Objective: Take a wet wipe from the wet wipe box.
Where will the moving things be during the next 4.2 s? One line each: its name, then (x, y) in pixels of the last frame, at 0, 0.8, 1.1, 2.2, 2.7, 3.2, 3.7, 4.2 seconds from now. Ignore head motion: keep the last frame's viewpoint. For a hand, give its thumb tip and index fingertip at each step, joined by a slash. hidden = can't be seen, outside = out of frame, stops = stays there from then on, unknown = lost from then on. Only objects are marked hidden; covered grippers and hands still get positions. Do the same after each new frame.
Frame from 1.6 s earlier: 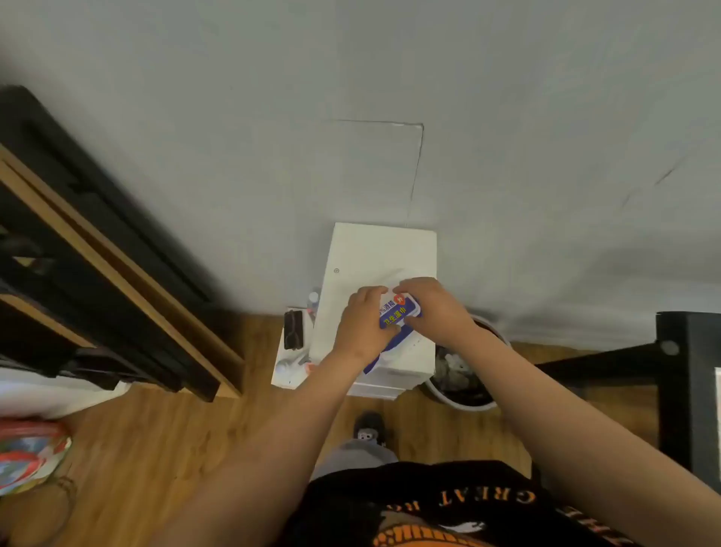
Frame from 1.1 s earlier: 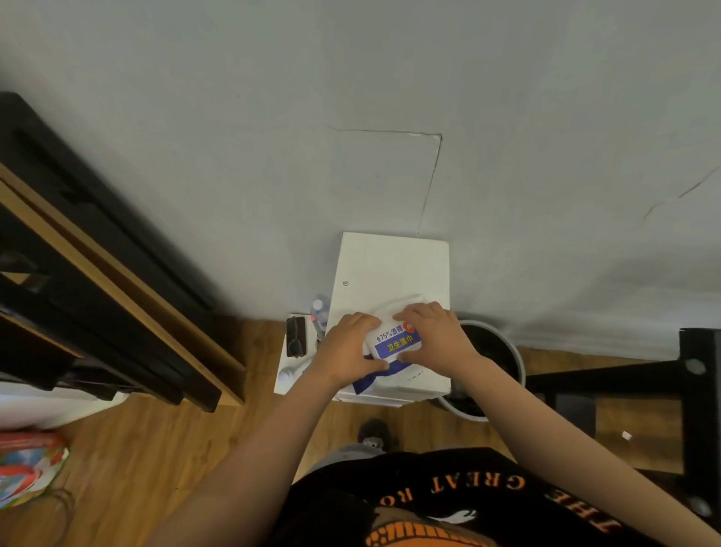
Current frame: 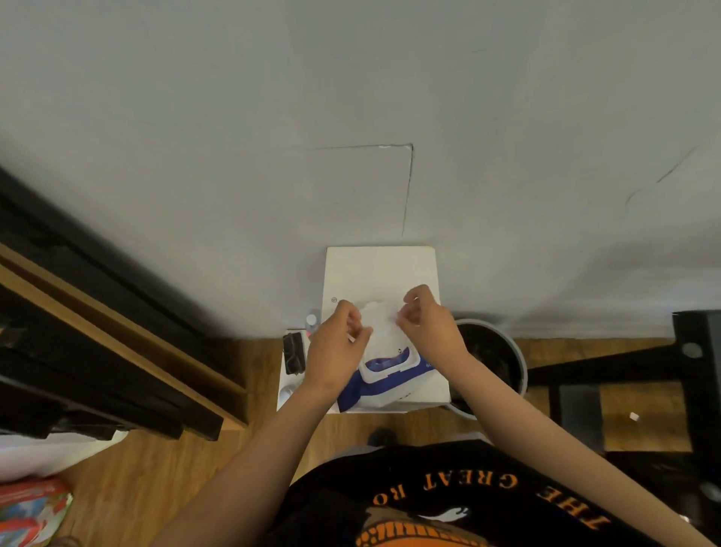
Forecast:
white wet wipe: hidden hidden hidden (395, 337) (443, 327) (431, 329) (422, 350) (419, 361)
left hand: (369, 324)/(360, 318) (398, 343)/(403, 349) (365, 343)/(374, 343) (352, 374)/(364, 366) (349, 362)/(360, 357) (392, 355)/(400, 347) (402, 343)/(381, 343) (371, 347)/(376, 355)
right hand: (397, 316)/(405, 302) (413, 361)/(398, 337) (416, 356)/(402, 334) (407, 310)/(412, 317) (421, 299)/(422, 302) (421, 334)/(422, 331) (418, 351)/(404, 340) (411, 358)/(390, 350)

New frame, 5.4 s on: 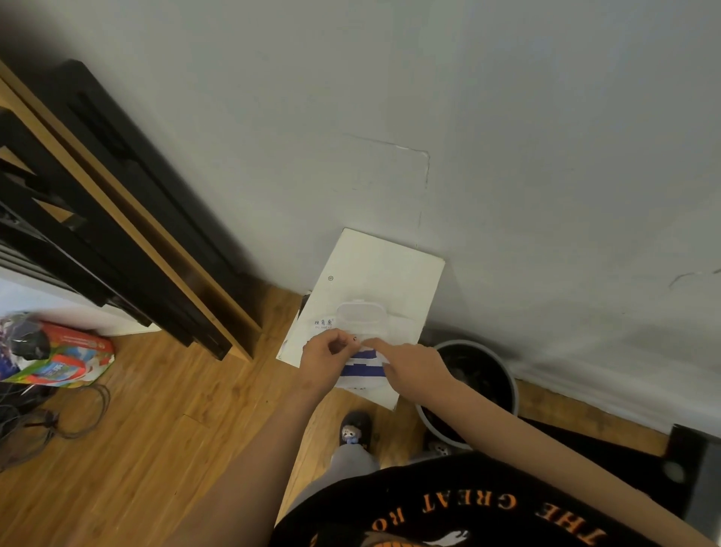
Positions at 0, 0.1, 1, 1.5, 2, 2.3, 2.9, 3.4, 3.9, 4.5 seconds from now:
white wet wipe: (383, 359) (393, 355) hidden hidden hidden hidden (491, 408) outside outside outside
left hand: (352, 339)/(356, 342) (357, 342)/(360, 345) (352, 341)/(344, 305) (356, 369)/(352, 341) (363, 392)/(360, 364) (362, 380)/(361, 353) (361, 387)/(367, 384) (385, 440)/(391, 443) outside outside
right hand: (381, 355)/(367, 333) (386, 347)/(375, 321) (389, 373)/(375, 333) (387, 377)/(378, 336) (383, 387)/(369, 348) (389, 374)/(371, 343) (487, 406)/(483, 391) outside outside outside

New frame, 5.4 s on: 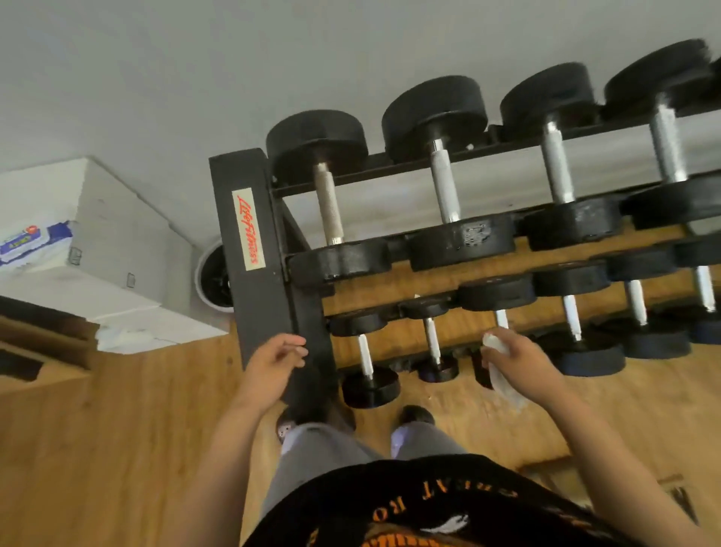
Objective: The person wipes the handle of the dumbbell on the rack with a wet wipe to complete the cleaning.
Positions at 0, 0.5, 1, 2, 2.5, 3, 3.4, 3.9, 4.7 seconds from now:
white wet wipe: (501, 367) (508, 298) (411, 274) (355, 246) (369, 252) (381, 248) (370, 239) (399, 216) (443, 225)
left hand: (291, 359)/(304, 351) (391, 313)/(377, 285) (397, 263)/(397, 269) (328, 237)/(320, 234) (288, 211)/(315, 216) (304, 222)/(304, 246) (236, 225)/(252, 221) (324, 241)/(296, 207) (405, 230)/(411, 231)
right hand: (485, 352)/(479, 337) (500, 280)/(501, 264) (420, 254)/(412, 218) (401, 206)/(403, 209) (413, 217)/(408, 216) (472, 187)/(460, 192) (489, 177)/(481, 184) (493, 144)/(489, 145) (463, 130)/(456, 138)

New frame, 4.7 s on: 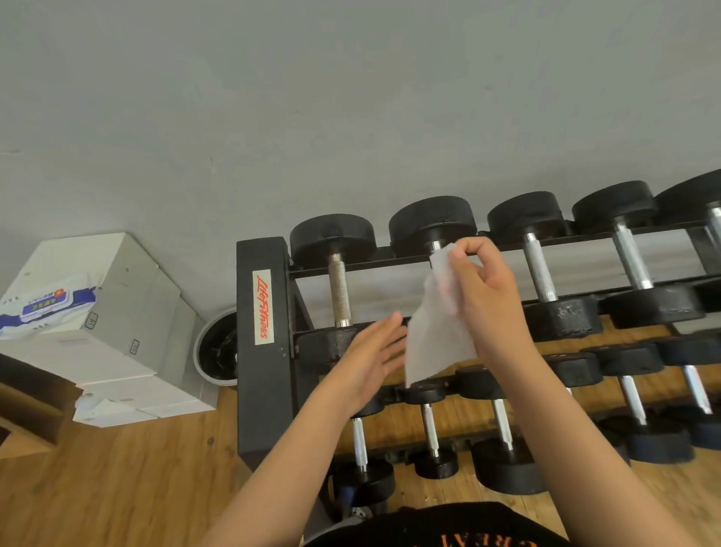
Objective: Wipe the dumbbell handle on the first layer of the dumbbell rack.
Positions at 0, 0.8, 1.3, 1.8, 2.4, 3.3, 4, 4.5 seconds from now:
white wet wipe: (437, 319) (394, 321) (356, 297) (335, 279) (393, 217) (382, 254) (315, 326) (390, 353)
left hand: (405, 319)/(410, 319) (389, 291)/(392, 291) (349, 287)/(345, 272) (334, 301)/(334, 261) (294, 274)/(301, 274) (307, 323)/(321, 326) (319, 328)/(323, 332) (303, 322)/(318, 318)
right hand: (452, 248)/(447, 254) (398, 295)/(379, 275) (375, 288)/(377, 268) (356, 280)/(353, 260) (398, 218)/(399, 212) (388, 261)/(385, 242) (319, 375)/(307, 342) (391, 355)/(388, 334)

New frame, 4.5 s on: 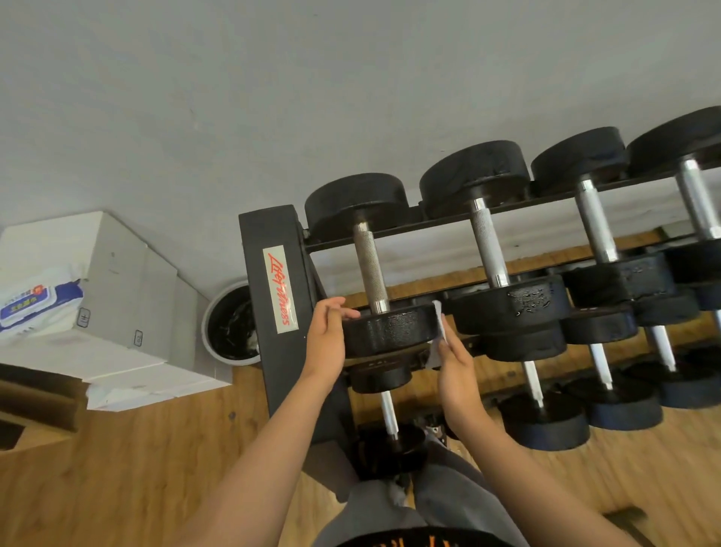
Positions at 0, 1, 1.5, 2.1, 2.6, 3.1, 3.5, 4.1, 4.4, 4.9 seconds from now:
white wet wipe: (437, 335) (417, 254) (368, 241) (380, 231) (360, 241) (368, 252) (371, 244) (373, 255) (374, 257) (369, 240)
left hand: (333, 306)/(348, 301) (359, 288)/(365, 288) (355, 294)/(369, 298) (351, 299)/(366, 300) stops
right hand: (440, 338)/(432, 313) (423, 249)/(414, 239) (374, 243)/(373, 224) (384, 223)/(371, 230) (359, 226)/(365, 230) (373, 241)/(371, 240) (375, 231)/(372, 231) (377, 248)/(374, 247) (376, 256)/(370, 259) (375, 234)/(369, 232)

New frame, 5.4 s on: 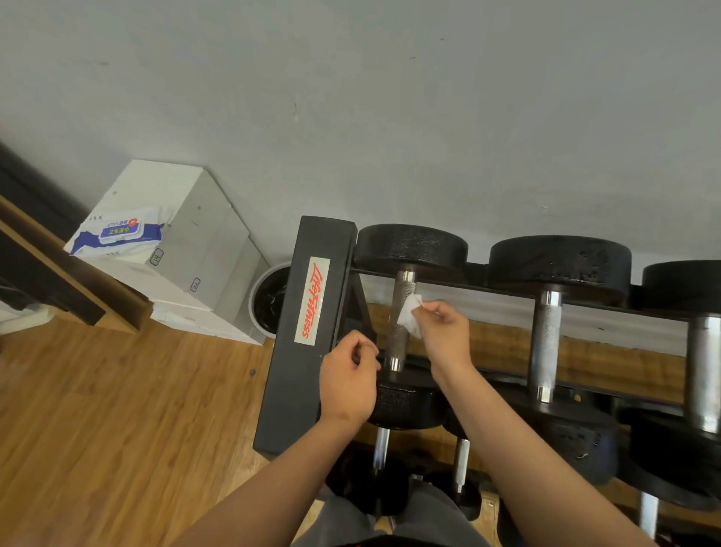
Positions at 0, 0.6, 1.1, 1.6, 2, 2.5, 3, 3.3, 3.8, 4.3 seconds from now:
white wet wipe: (409, 314) (412, 298) (412, 321) (412, 302) (412, 323) (417, 348) (414, 356) (412, 357) (402, 354) (401, 358)
right hand: (415, 309)/(410, 309) (416, 296)/(415, 293) (414, 315)/(414, 313) (417, 296)/(415, 293) (413, 319)/(412, 318) (414, 339)/(414, 339) (411, 348)/(409, 350) (408, 351)/(410, 356) (396, 347)/(405, 348) (395, 352)/(408, 352)

